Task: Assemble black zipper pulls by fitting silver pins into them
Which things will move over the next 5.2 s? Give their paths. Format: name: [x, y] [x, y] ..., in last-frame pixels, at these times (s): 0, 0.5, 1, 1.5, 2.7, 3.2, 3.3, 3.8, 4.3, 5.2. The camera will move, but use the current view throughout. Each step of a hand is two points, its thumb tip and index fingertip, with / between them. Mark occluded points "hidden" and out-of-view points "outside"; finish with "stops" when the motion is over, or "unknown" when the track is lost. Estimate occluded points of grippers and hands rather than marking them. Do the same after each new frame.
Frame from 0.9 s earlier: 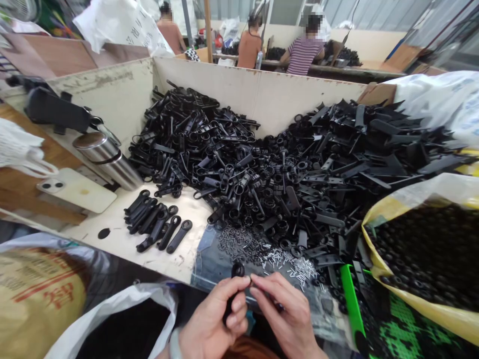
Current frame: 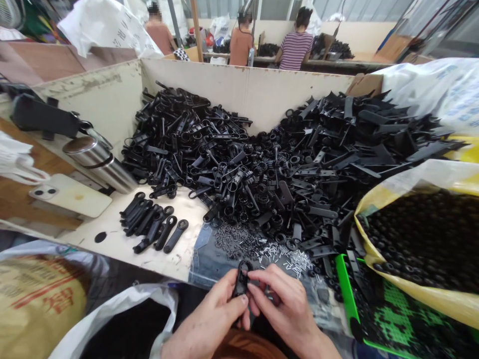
black ring-ended zipper pull: [242, 280] [244, 277] [237, 277] [231, 278] [233, 279] [199, 255] [207, 255] [228, 257] [223, 253] [225, 259]
flat black plastic cover: hidden hidden hidden hidden hidden hidden hidden hidden [259, 245] [235, 267]
left hand: [253, 294]/[252, 275] [246, 291]/[251, 275] [241, 282]/[245, 288] [236, 282]/[236, 289] [237, 284]/[236, 276] [214, 257]/[212, 250] [214, 253]/[216, 251] [236, 255]/[240, 247] [230, 253]/[230, 236] [229, 258]/[232, 242]
right hand: [254, 281]/[248, 277] [256, 281]/[248, 281] [252, 293]/[238, 282] [260, 297]/[243, 290] [243, 297]/[237, 291] [287, 279]/[273, 264] [294, 245]/[283, 238] [282, 186]/[281, 177] [277, 239]/[274, 233] [241, 281]/[236, 272]

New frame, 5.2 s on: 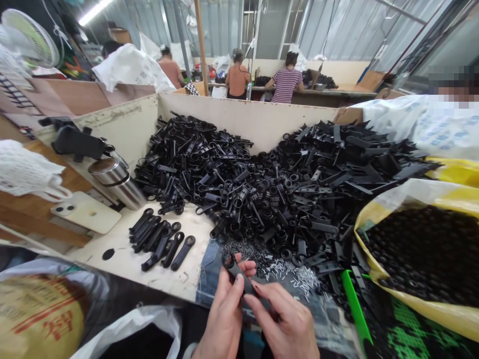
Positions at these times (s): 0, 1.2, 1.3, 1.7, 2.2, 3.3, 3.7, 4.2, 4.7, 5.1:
black ring-ended zipper pull: [237, 273] [237, 287] [227, 286] hidden hidden [171, 253] stops
black ring-ended zipper pull: hidden hidden hidden hidden hidden [239, 278] [246, 291] [247, 308] [249, 309] [256, 316]
thin metal needle tool: hidden [256, 265] [253, 260] [244, 243] [236, 226] [267, 211] [275, 280] hidden hidden hidden
left hand: [241, 271]/[241, 257] [234, 299]/[239, 292] [218, 291]/[223, 285] [177, 251]/[172, 235] [182, 248]/[178, 229] [247, 272]/[247, 260] [254, 298]/[260, 287] [253, 316]/[263, 299] [261, 312]/[266, 309] [263, 325]/[266, 308]
right hand: [252, 296]/[247, 287] [231, 286]/[238, 287] [228, 288]/[231, 278] [228, 263]/[224, 261] [239, 231]/[238, 233] [272, 214]/[267, 212] [264, 286]/[256, 280] [263, 300]/[250, 295] [268, 307]/[253, 297] [269, 316]/[259, 297]

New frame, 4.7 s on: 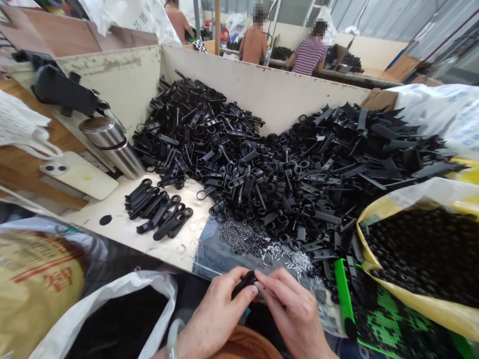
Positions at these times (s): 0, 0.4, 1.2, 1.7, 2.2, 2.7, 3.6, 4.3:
black ring-ended zipper pull: [245, 283] [251, 290] [255, 303] [254, 317] [257, 306] [244, 287] [239, 298] [231, 282]
left hand: [256, 287]/[260, 285] [257, 298]/[260, 284] [261, 312]/[265, 294] [259, 322]/[265, 304] [260, 315]/[267, 295] [247, 302]/[250, 284] [251, 298]/[249, 293] [237, 283]/[236, 279]
right hand: [264, 283]/[251, 274] [265, 292]/[256, 274] [269, 309]/[267, 316] [267, 319]/[263, 324] [267, 305]/[270, 283] [255, 276]/[247, 270] [249, 293]/[241, 279] [250, 292]/[244, 267]

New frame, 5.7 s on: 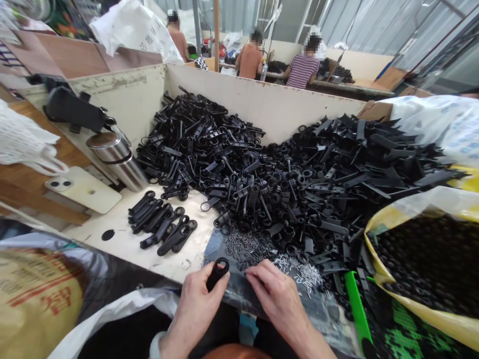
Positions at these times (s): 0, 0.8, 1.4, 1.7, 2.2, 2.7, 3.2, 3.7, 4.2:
black ring-ended zipper pull: [217, 273] [224, 275] [236, 278] [241, 279] [246, 282] [246, 292] stops
thin metal needle tool: hidden [268, 270] [275, 276] [278, 282] hidden hidden hidden hidden hidden
left hand: [228, 270]/[224, 283] [243, 275]/[240, 285] [259, 279]/[253, 289] [261, 281]/[256, 289] [264, 287]/[256, 293] [260, 308]/[243, 280] [246, 310]/[245, 281] [252, 298]/[254, 311] [250, 292]/[250, 308]
right hand: [251, 271]/[246, 277] [251, 271]/[247, 279] [258, 281]/[253, 286] [260, 285]/[255, 288] [264, 290]/[261, 290] [259, 293]/[254, 289] [259, 291]/[256, 301] [260, 301]/[251, 305] [275, 306]/[258, 284]

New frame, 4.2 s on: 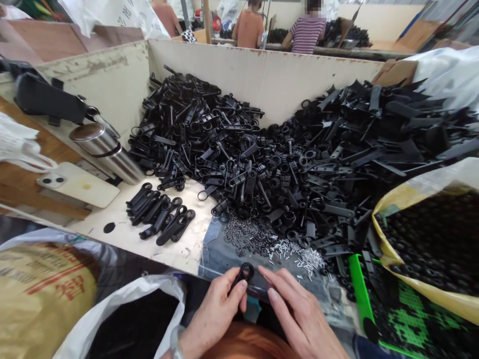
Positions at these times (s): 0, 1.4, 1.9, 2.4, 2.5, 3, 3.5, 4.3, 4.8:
black ring-ended zipper pull: [242, 277] [242, 275] [241, 272] [240, 270] [241, 269] [222, 260] [238, 255] [243, 263] [215, 255]
small silver pin: hidden [251, 282] [249, 276] [245, 274] hidden hidden hidden hidden hidden
left hand: [247, 277]/[248, 291] [249, 276]/[249, 288] [250, 271]/[247, 287] [247, 270]/[247, 282] [247, 271]/[247, 279] [237, 266]/[232, 262] [251, 256]/[249, 257] [253, 274]/[249, 248] [223, 263]/[235, 253]
right hand: [272, 291]/[255, 270] [266, 291]/[252, 278] [270, 287]/[253, 273] [263, 287]/[251, 274] [257, 290]/[248, 279] [277, 310]/[271, 306] [319, 229]/[317, 227] [257, 272]/[253, 244] unknown

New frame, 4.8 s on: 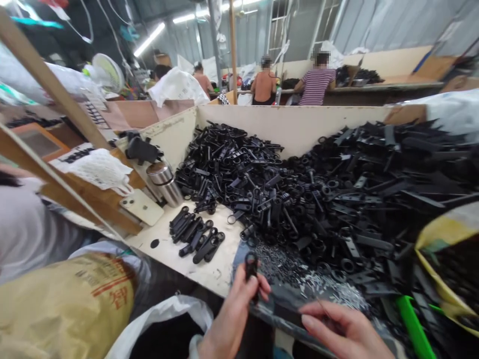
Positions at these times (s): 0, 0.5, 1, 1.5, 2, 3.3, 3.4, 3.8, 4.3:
black ring-ended zipper pull: [251, 272] [268, 275] [270, 276] [294, 307] [303, 307] outside [293, 358] [294, 337] hidden
flat black plastic cover: [282, 288] [274, 287] [271, 282] hidden hidden hidden hidden hidden hidden
thin metal needle tool: hidden [312, 307] [315, 305] [318, 302] [321, 300] [310, 324] hidden hidden hidden
left hand: [260, 280]/[269, 273] [276, 280]/[274, 266] [279, 283]/[279, 279] [288, 327]/[287, 310] [293, 316]/[298, 327] [296, 347]/outside [296, 345]/outside [293, 336]/outside unknown

